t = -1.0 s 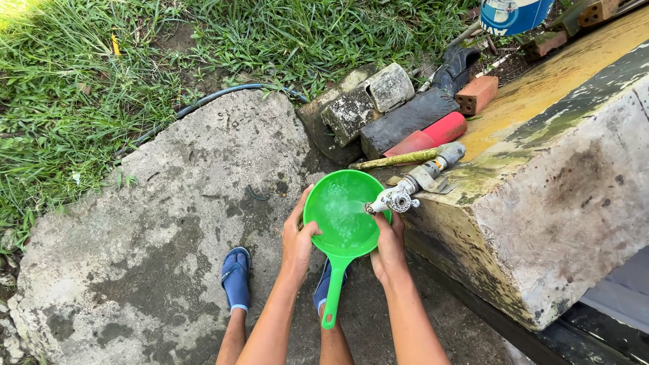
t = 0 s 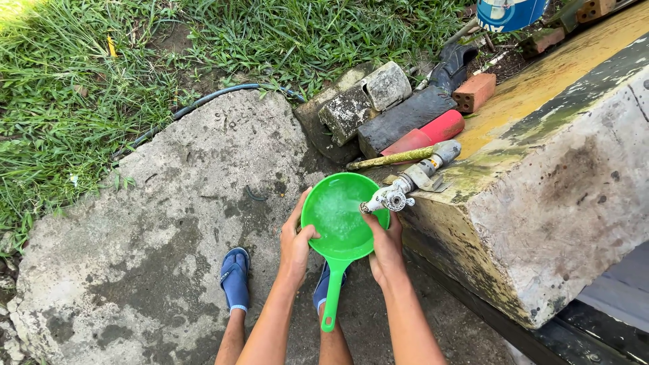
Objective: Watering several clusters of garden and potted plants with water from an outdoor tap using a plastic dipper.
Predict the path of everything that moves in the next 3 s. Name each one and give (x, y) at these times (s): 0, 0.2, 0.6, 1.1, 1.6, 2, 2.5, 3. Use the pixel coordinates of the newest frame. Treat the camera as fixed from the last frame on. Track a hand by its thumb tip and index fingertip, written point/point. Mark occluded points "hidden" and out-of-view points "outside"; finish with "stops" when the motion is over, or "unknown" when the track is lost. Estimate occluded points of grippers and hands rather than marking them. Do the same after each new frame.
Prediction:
right hand: (365, 213)/(370, 200) (360, 212)/(369, 199) (374, 212)/(371, 201) (360, 213)/(370, 199) (394, 232)/(399, 213) (384, 205)/(395, 182) (376, 196)/(389, 184) (375, 192)/(388, 186)

